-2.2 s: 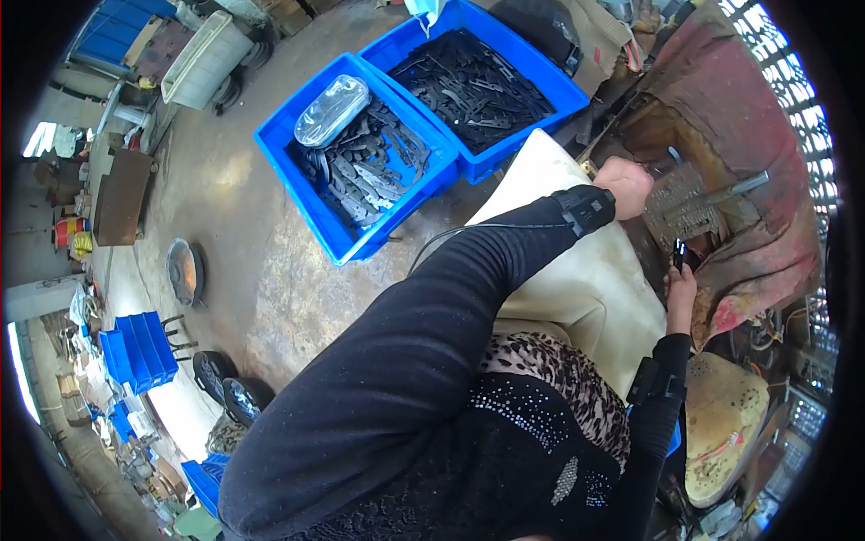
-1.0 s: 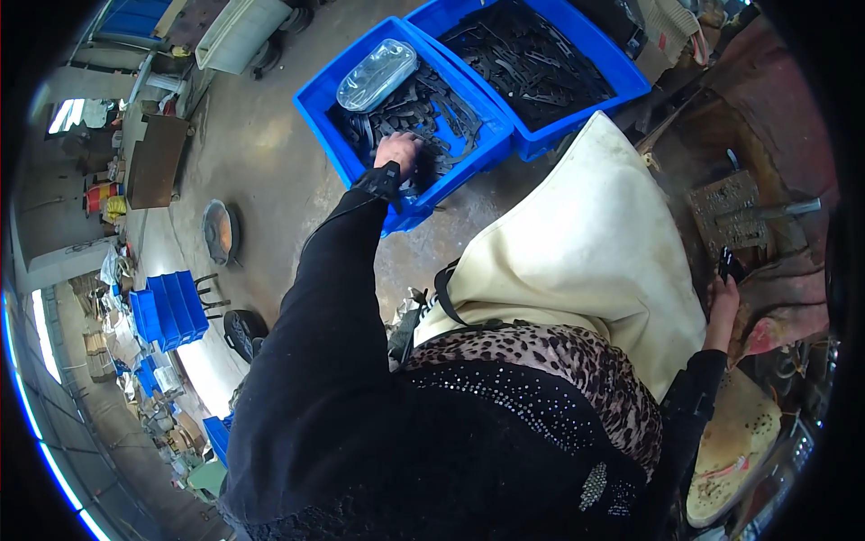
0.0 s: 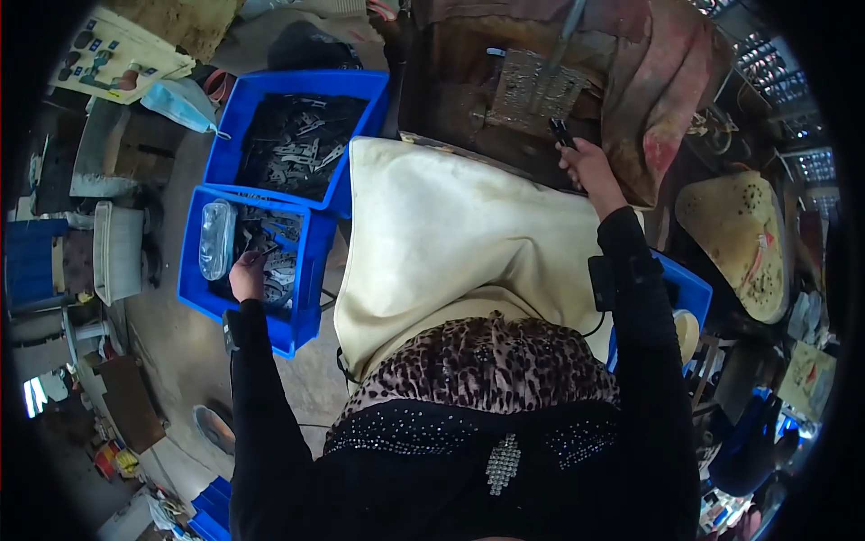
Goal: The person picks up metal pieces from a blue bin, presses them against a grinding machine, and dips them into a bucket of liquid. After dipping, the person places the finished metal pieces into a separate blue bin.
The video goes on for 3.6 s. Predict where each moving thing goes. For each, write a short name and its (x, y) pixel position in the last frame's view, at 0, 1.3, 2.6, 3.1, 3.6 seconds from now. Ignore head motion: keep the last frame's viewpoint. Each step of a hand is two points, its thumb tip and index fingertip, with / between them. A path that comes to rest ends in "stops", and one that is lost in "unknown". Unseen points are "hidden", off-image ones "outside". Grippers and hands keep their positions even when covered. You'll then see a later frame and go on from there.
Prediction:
flat metal blade: (251, 245) (480, 97) (487, 106) stops
left hand: (261, 260)/(258, 253) (471, 114)/(468, 112) stops

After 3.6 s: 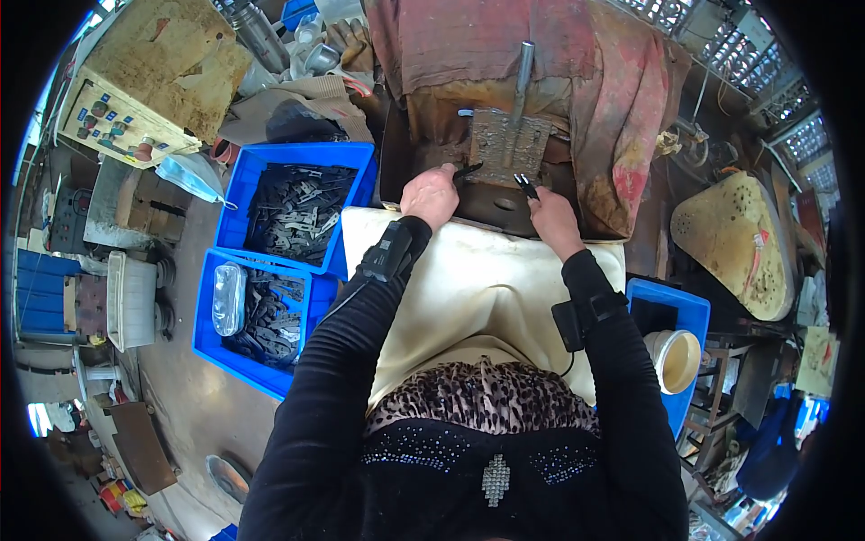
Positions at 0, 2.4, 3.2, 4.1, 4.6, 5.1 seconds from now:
bunch of dark metal blades: (527, 188) (525, 190) (552, 117) (527, 30) (527, 29) (535, 102)
hinged grinding fixture with lever handle: (512, 139) (512, 139) (512, 139) (511, 137) (511, 138) (509, 157)
flat metal blade: (466, 170) (468, 174) (466, 174) (470, 173) (471, 159) (445, 125)
left hand: (448, 181)/(452, 172) (446, 184)/(453, 175) (448, 184)/(452, 177) (451, 185)/(455, 177) (446, 191)/(467, 166) (433, 169)/(448, 147)
right hand: (533, 201)/(538, 202) (534, 204)/(538, 203) (543, 129)/(554, 128) (518, 40)/(527, 40) (517, 39)/(524, 40) (525, 120)/(529, 118)

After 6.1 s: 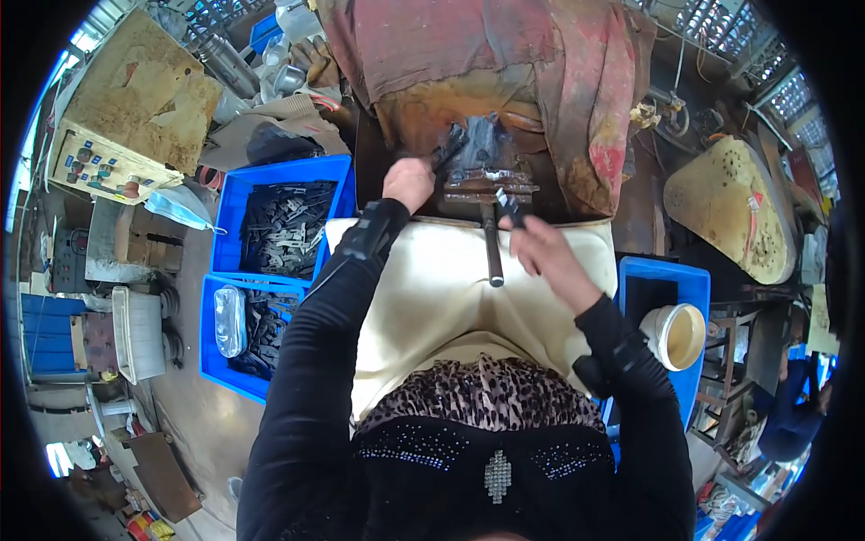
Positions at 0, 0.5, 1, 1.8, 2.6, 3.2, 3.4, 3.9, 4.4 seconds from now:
bunch of dark metal blades: (511, 210) (514, 178) (512, 195) (500, 266) (498, 276) (506, 225) (508, 114) (497, 31) (497, 24)
hinged grinding fixture with lever handle: (488, 189) (488, 189) (488, 189) (485, 191) (489, 190) (482, 170) (480, 155) (484, 138) (488, 135)
flat metal blade: hidden hidden (472, 150) (457, 162) (477, 172) hidden hidden hidden hidden
flat metal blade: (449, 146) (524, 171) (486, 211) hidden hidden hidden hidden hidden hidden
left hand: (427, 174)/(425, 179) (492, 207)/(487, 207) (470, 174)/(474, 183) (424, 170)/(444, 159) (446, 174)/(467, 169) (422, 178)/(428, 158) (426, 182)/(427, 170) (431, 180)/(429, 178) (434, 181)/(432, 180)
right hand: (514, 248)/(506, 235) (513, 174)/(505, 168) (507, 194)/(493, 191) (492, 284)/(486, 270) (494, 301)/(487, 274) (497, 237)/(493, 212) (493, 125)/(494, 107) (480, 44)/(481, 40) (482, 36)/(484, 34)

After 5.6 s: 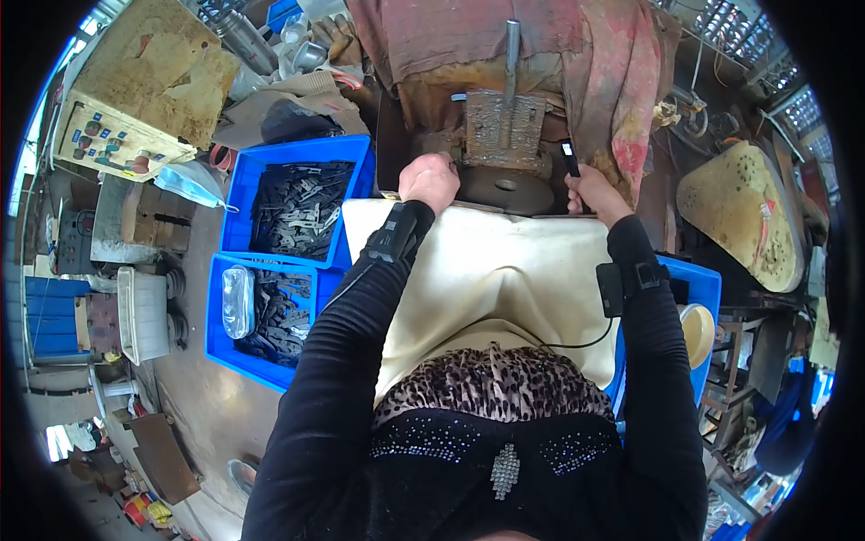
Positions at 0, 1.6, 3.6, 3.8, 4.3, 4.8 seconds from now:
bunch of dark metal blades: (570, 162) (532, 166) stops
right hand: (566, 178)/(566, 179) (519, 177)/(520, 172) stops

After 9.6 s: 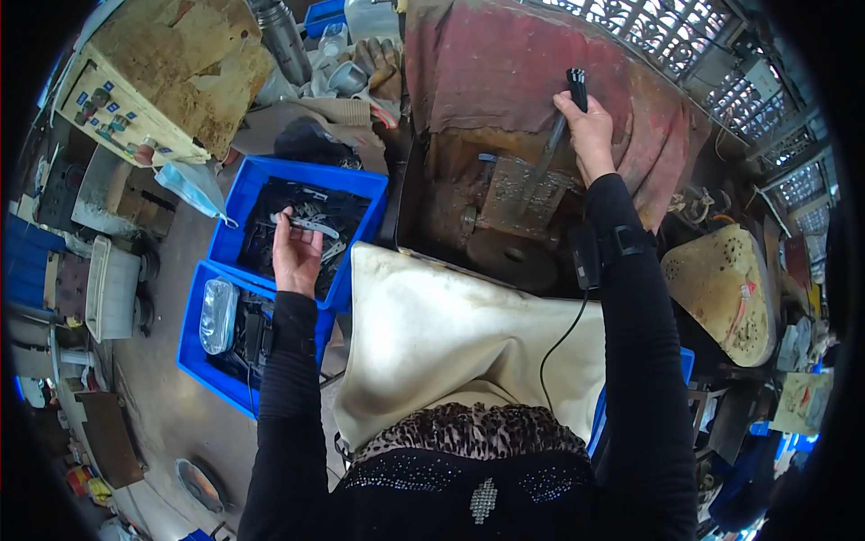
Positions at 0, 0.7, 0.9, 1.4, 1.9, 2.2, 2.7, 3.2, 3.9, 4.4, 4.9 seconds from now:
bunch of dark metal blades: (577, 91) (577, 97) (584, 172) (525, 342) (563, 244) (563, 239) (527, 337) (511, 359) (554, 78) (568, 92) (538, 249)
hinged grinding fixture with lever handle: (527, 192) (530, 198) (531, 216) (536, 259) (527, 256) (527, 256) (534, 256) (534, 260) (526, 217) (520, 191) (582, 243)
flat metal blade: (307, 225) (349, 262) (393, 234) hidden hidden hidden (506, 220) hidden hidden hidden hidden
left hand: (279, 214)/(290, 208) (347, 253)/(355, 231) (390, 215)/(404, 194) (468, 219)/(468, 219) (498, 229)/(492, 231) (506, 250)/(518, 234) (478, 213)/(493, 207) (468, 221)/(490, 216) (446, 218)/(451, 209) (443, 212)/(443, 206) (554, 241)/(559, 250)
right hand: (557, 97)/(560, 97) (560, 105)/(563, 106) (567, 186)/(568, 181) (515, 354)/(518, 341) (556, 238)/(550, 235) (559, 231)/(556, 229) (517, 353)/(511, 331) (515, 364)/(514, 344) (540, 95)/(543, 98) (547, 108)/(546, 113) (520, 260)/(521, 263)

